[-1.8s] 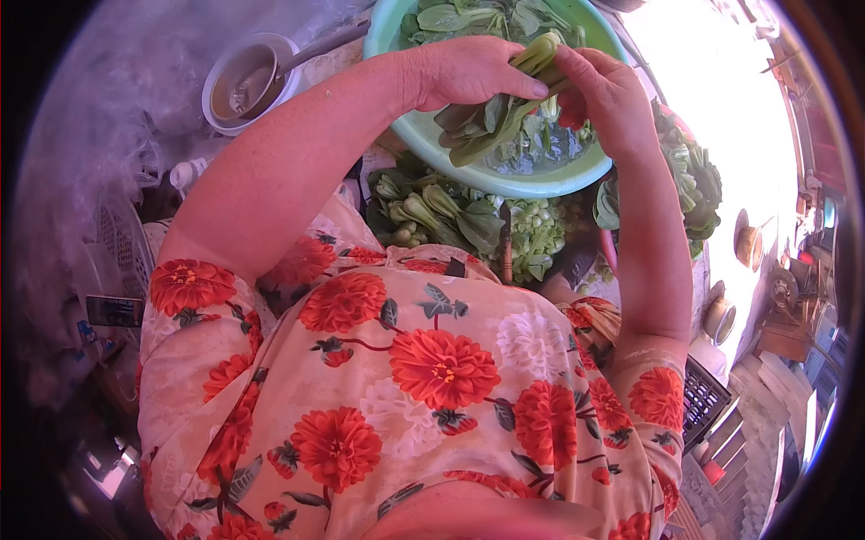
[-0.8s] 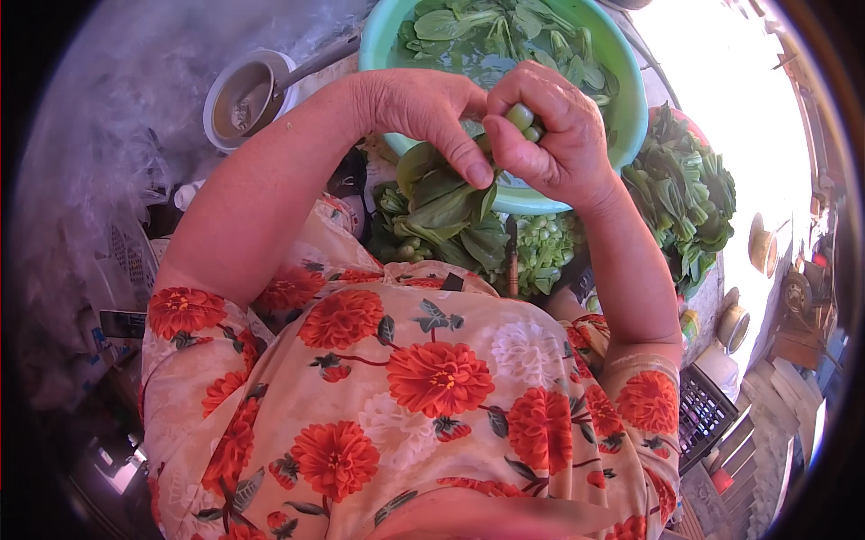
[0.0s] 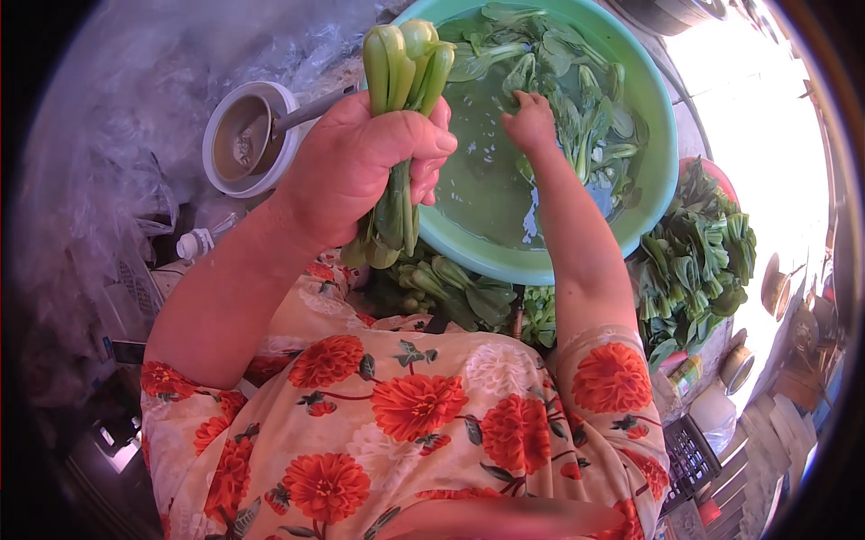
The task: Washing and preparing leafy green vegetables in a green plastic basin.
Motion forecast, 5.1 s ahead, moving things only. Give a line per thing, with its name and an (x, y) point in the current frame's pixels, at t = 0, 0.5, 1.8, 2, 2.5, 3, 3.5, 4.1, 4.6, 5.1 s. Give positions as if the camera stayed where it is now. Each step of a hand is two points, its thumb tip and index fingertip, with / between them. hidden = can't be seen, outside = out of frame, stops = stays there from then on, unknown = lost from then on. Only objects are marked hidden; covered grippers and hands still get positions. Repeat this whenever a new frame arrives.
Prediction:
bunch of bok choy: (397, 128) (367, 141) (488, 456) (487, 461) (578, 467) (522, 423) (505, 383) (430, 213) (416, 532) (425, 470)
left hand: (443, 136)/(446, 129) (420, 159)/(424, 145) (548, 483)/(540, 423) (539, 483)/(531, 431) (604, 477)/(587, 429) (564, 441)/(551, 389) (546, 413)/(537, 359) (491, 209)/(485, 175) outside (436, 491)/(482, 472)
right hand: (507, 115)/(518, 94) (486, 139)/(496, 120) (518, 211)/(511, 178) (632, 148)/(640, 117) (618, 143)/(621, 133) (646, 148)/(666, 139) (639, 164)/(647, 156) (611, 179)/(619, 143) outside (485, 510)/(516, 480)

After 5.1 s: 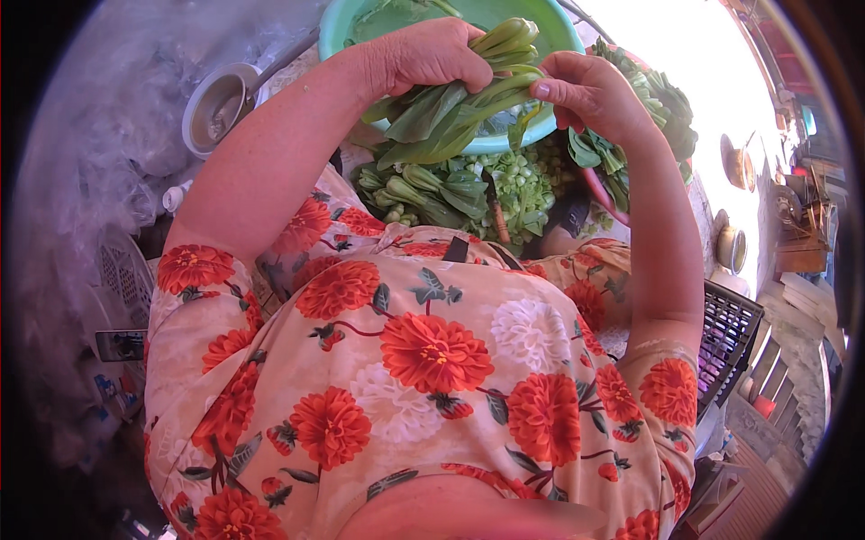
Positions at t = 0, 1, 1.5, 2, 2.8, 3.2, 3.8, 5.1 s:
bunch of bok choy: (462, 97) (456, 83) (473, 75) (457, 64) (482, 76) (484, 112) (478, 108) outside
left hand: (479, 86)/(506, 79) (476, 80)/(478, 62) (510, 75)/(506, 51) (507, 61)/(504, 35) (515, 74)/(521, 69) (535, 110)/(532, 102) (522, 82)/(515, 87) outside
right hand: (529, 90)/(540, 93) (550, 149)/(545, 137) (536, 70)/(531, 71) (555, 66)/(544, 45) (535, 19)/(528, 3) (515, 28)/(516, 38) (514, 15)/(505, 22) (584, 31)/outside

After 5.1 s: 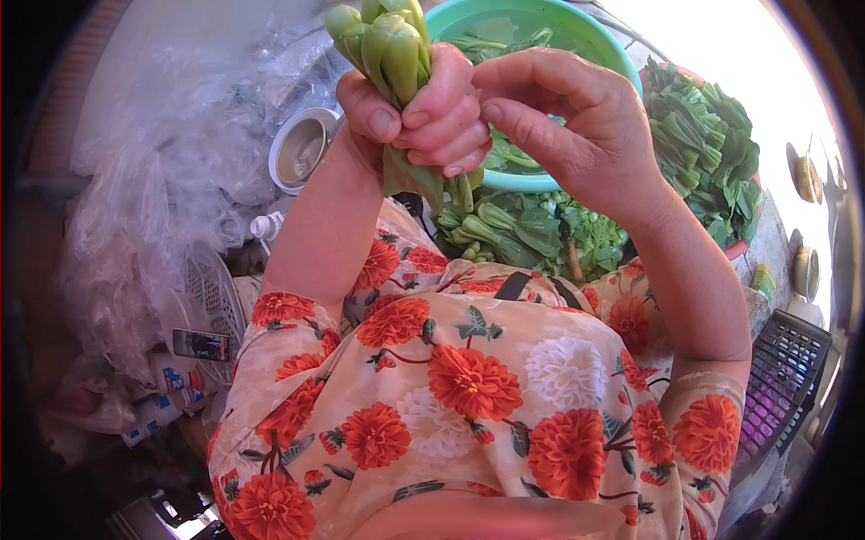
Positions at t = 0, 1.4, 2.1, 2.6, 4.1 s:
bunch of bok choy: (403, 88) (472, 195) (487, 163) (492, 170) (507, 165)
left hand: (378, 144)/(404, 122) (509, 181)/(529, 182) (510, 141)/(524, 136) (504, 135)/(515, 134) (535, 176)/(532, 156)
right hand: (495, 109)/(479, 81) (497, 149)/(480, 120) (491, 117)/(505, 98) (515, 122)/(512, 125) (501, 107)/(507, 119)

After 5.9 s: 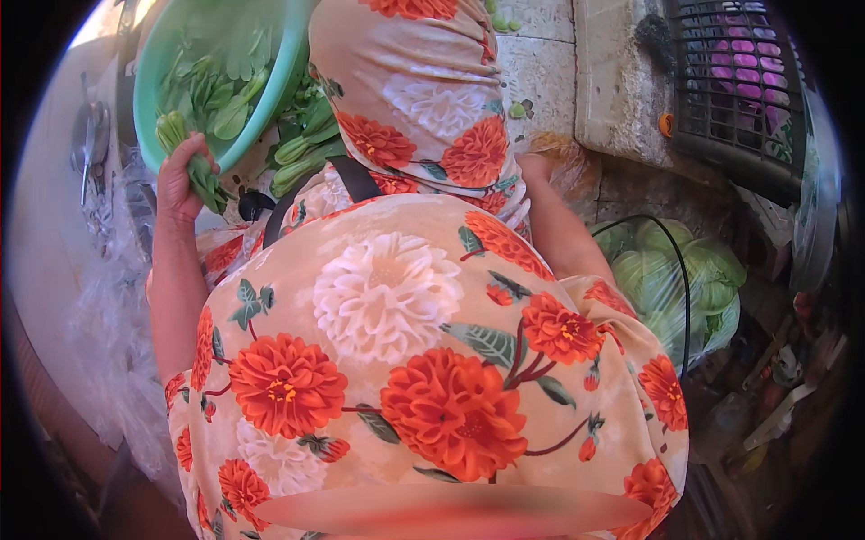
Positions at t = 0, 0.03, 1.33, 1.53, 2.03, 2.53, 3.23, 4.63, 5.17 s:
bunch of bok choy: (191, 159) (189, 158) (185, 197) (186, 197) (172, 207) (160, 204) (138, 241) (64, 332) (93, 307)
clear bag of yellow rubber bands: (561, 165) (564, 161) (519, 25) (519, 21) (512, 12) (512, 12) (512, 12) hidden hidden
yellow rubber band: hidden hidden hidden hidden hidden hidden hidden (72, 298) (100, 316)
left hand: (197, 137)/(200, 134) (194, 137)/(197, 134) (191, 176)/(193, 172) (193, 174)/(194, 174) (176, 188)/(179, 177) (165, 186)/(167, 178) (136, 227)/(137, 214) (70, 334)/(58, 322) (96, 310)/(88, 292)
right hand: (509, 148)/(520, 160) (507, 143)/(519, 153) (545, 83)/(549, 82) (545, 58)/(546, 56) (525, 34)/(528, 32) (516, 33)/(523, 32) (522, 20)/(523, 22) (72, 305)/(69, 290) (90, 323)/(93, 325)

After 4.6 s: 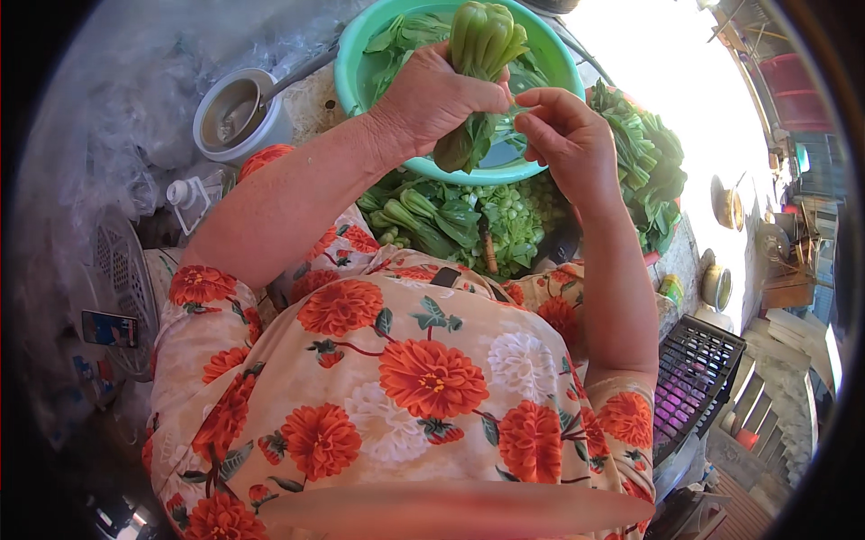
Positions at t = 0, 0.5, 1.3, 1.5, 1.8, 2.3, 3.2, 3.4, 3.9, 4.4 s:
bunch of bok choy: (476, 78) (460, 115) (447, 128) (446, 127) (451, 120) (495, 127) (467, 173) (463, 179) (474, 163) hidden
yellow rubber band: (518, 111) (494, 144) (469, 152) (473, 147) (505, 132) hidden hidden hidden hidden hidden
left hand: (508, 107)/(507, 83) (484, 131)/(487, 116) (472, 133)/(459, 114) (478, 138)/(472, 126) (485, 112)/(479, 111) (509, 154)/(503, 117) (456, 200)/(445, 186) (456, 200)/(458, 180) (467, 198)/(465, 165) (439, 92)/(429, 70)
right hand: (522, 116)/(520, 105) (515, 143)/(485, 133) (467, 182)/(471, 167) (473, 170)/(477, 170) (531, 133)/(517, 142) (591, 125)/(515, 111) (473, 173)/(474, 172) (468, 173)/(468, 168) (467, 172)/(469, 170) (483, 159)/(485, 153)

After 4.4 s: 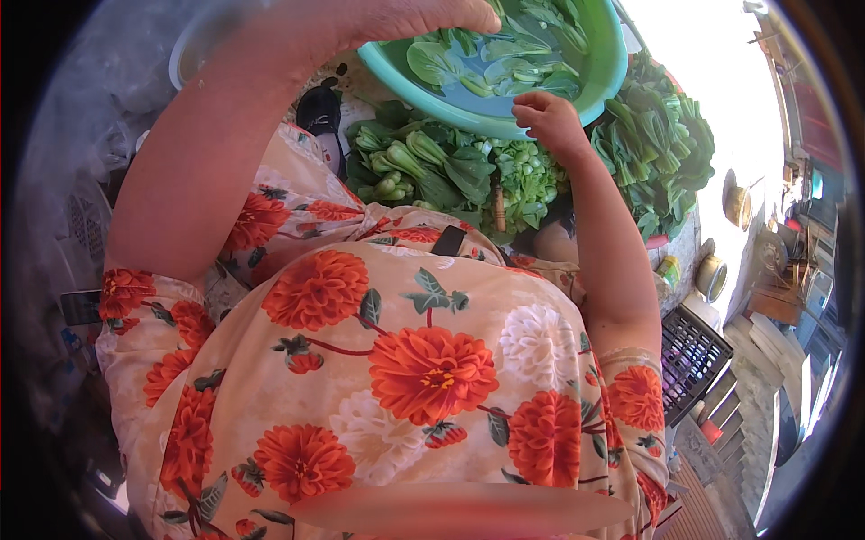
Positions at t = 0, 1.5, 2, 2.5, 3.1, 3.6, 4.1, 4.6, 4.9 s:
left hand: (497, 25)/outside outside outside outside outside outside outside outside outside
right hand: (515, 113)/(517, 106) outside (532, 3)/(535, 2) outside outside outside outside outside outside

